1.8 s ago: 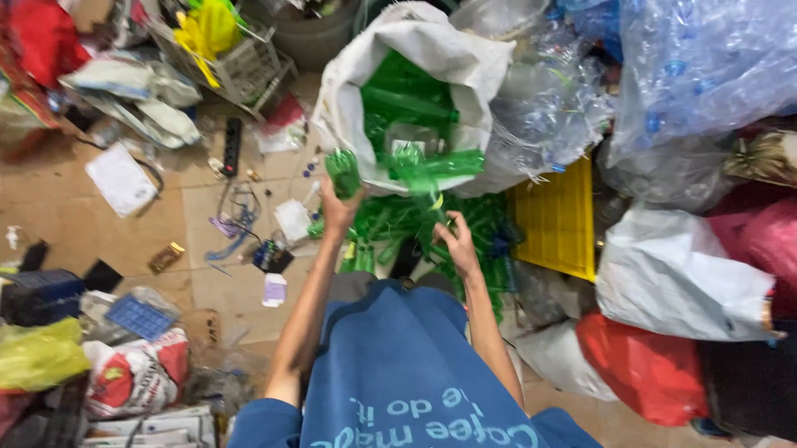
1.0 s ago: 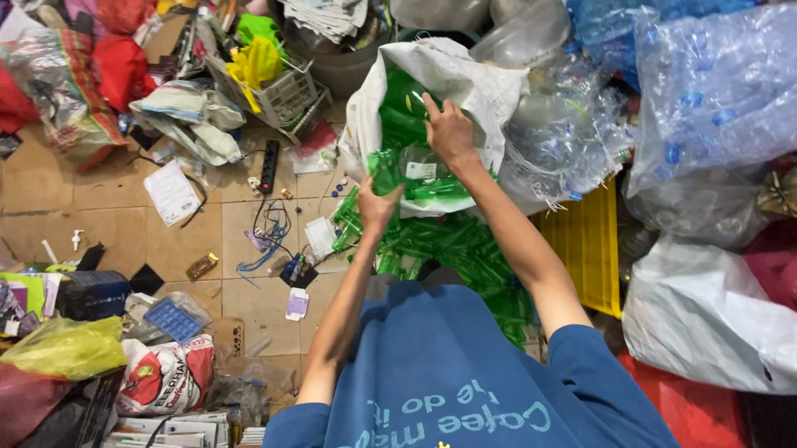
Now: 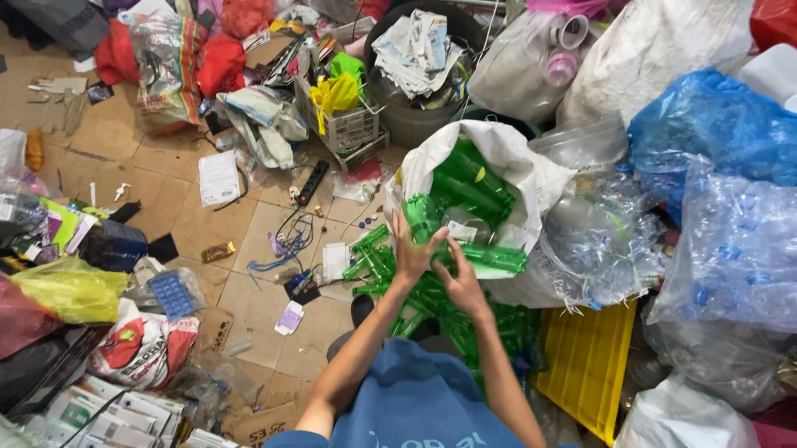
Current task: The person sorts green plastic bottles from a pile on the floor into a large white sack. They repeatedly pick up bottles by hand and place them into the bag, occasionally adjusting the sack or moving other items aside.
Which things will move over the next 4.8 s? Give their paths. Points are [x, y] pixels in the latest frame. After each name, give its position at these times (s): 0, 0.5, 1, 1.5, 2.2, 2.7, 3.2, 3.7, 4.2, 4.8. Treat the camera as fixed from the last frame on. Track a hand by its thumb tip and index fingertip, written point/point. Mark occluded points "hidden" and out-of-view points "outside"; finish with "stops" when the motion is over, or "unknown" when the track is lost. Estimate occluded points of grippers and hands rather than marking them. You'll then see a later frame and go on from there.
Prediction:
large white woven sack: [479, 202] [474, 202] [483, 197] [484, 190] [491, 178] [502, 170] [497, 178] [499, 196] [496, 196] [498, 172]
green plastic bottle: [422, 219] [470, 224] hidden hidden hidden hidden hidden hidden hidden hidden
green plastic bottle: [492, 258] [492, 258] [492, 258] [492, 258] [491, 232] [484, 222] stops
left hand: [447, 233]/[428, 212] [432, 233]/[430, 218] [430, 234]/[438, 207] [435, 223]/[434, 194] [517, 249]/[542, 230] [507, 226]/[538, 215] [518, 221]/[528, 183] [515, 222]/[516, 186] [440, 263]/[438, 248] [320, 309]/[315, 304]
right hand: [436, 265]/[448, 234] [488, 264]/[500, 230] [469, 232]/[471, 202] [473, 215]/[485, 188] [528, 245]/[534, 234] [541, 262]/[562, 255] [541, 194]/[575, 175] [577, 207]/[589, 185] [493, 258]/[502, 252] [384, 307]/[381, 295]

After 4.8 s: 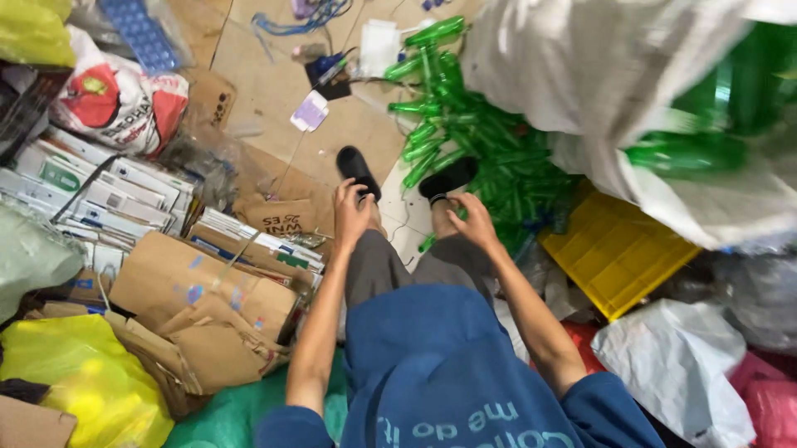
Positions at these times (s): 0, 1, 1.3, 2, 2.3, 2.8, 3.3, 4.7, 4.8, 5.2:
large white woven sack: [635, 93] [635, 93] [635, 93] [635, 93] [635, 93] [635, 93] [635, 93] [635, 93] [635, 93] [717, 43]
green plastic bottle: hidden hidden [408, 106] [395, 184] [553, 172] [703, 67] [686, 54] outside outside outside
green plastic bottle: hidden [451, 105] [458, 109] [529, 242] [628, 280] outside outside hidden hidden hidden
right hand: [449, 212]/[449, 197] [444, 104]/[461, 96] [447, 132]/[470, 120] [507, 259]/[537, 249] [591, 297]/[635, 278] outside [766, 93]/outside outside outside outside

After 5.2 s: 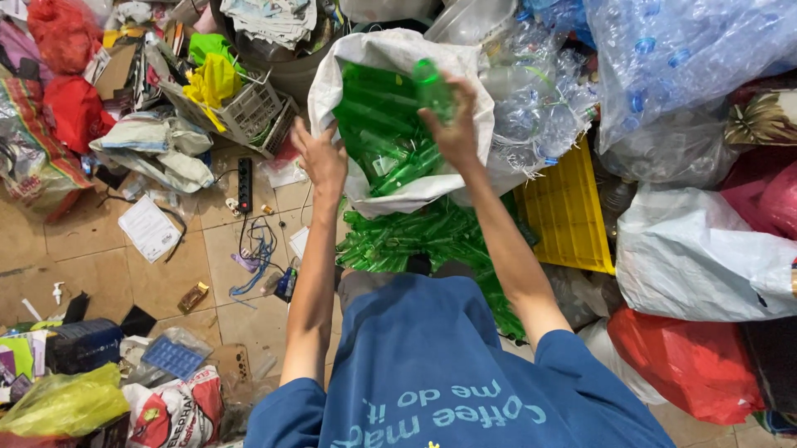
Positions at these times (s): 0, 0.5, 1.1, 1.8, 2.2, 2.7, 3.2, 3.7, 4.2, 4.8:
large white woven sack: [401, 121] [407, 123] [400, 117] [434, 117] stops
green plastic bottle: [435, 92] [398, 100] [384, 83] hidden hidden hidden hidden hidden hidden hidden
green plastic bottle: hidden hidden hidden hidden [470, 299] [470, 299] [470, 299] [479, 274] [465, 311] [453, 331]
green bottle with yellow label scrap: hidden hidden hidden hidden hidden [454, 329] [454, 329] [468, 317] [476, 352] [525, 378]
left hand: [341, 145]/[333, 123] [327, 151]/[328, 123] [344, 153]/[322, 115] [349, 236]/[327, 218] [387, 290]/[378, 273] [401, 298]/[398, 282] [449, 328]/[452, 318] [475, 286]/[464, 269] [456, 324]/[456, 305] [448, 345]/[439, 310]
right hand: [419, 112]/[444, 80] [396, 115]/[396, 95] [387, 110]/[397, 77] [492, 260]/[505, 247] [513, 334]/[521, 324] [508, 398]/[516, 394] [470, 380]/[474, 378] [478, 319]/[468, 325] [483, 346]/[480, 348] [502, 384]/[519, 381]

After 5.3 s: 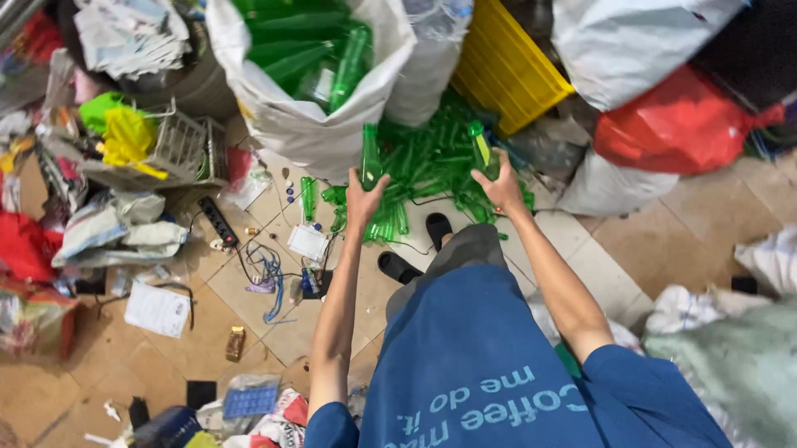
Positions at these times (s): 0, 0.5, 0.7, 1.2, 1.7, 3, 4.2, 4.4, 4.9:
large white woven sack: [311, 68] [311, 68] [311, 68] [311, 68] [311, 68] [299, 83] [349, 87] stops
green plastic bottle: [370, 157] [260, 76] [235, 45] [291, 90] [297, 102] hidden hidden hidden hidden
green bottle with yellow label scrap: [483, 152] [394, 75] [374, 51] [343, 49] [308, 42] [272, 86] hidden hidden hidden
left hand: [387, 177]/[365, 169] [297, 86]/[256, 78] [281, 77]/[234, 60] [299, 133]/[282, 94] [304, 142]/[284, 109] [223, 128]/[207, 101] [392, 154]/[386, 143] [436, 162]/[429, 149] [538, 152]/[543, 118]
right hand: [472, 171]/[490, 149] [379, 86]/[389, 51] [360, 62]/[371, 21] [337, 71]/[339, 33] [304, 64]/[297, 18] [278, 89]/[268, 82] [486, 102]/[485, 86] [541, 134]/[548, 112] [587, 175]/[610, 154]

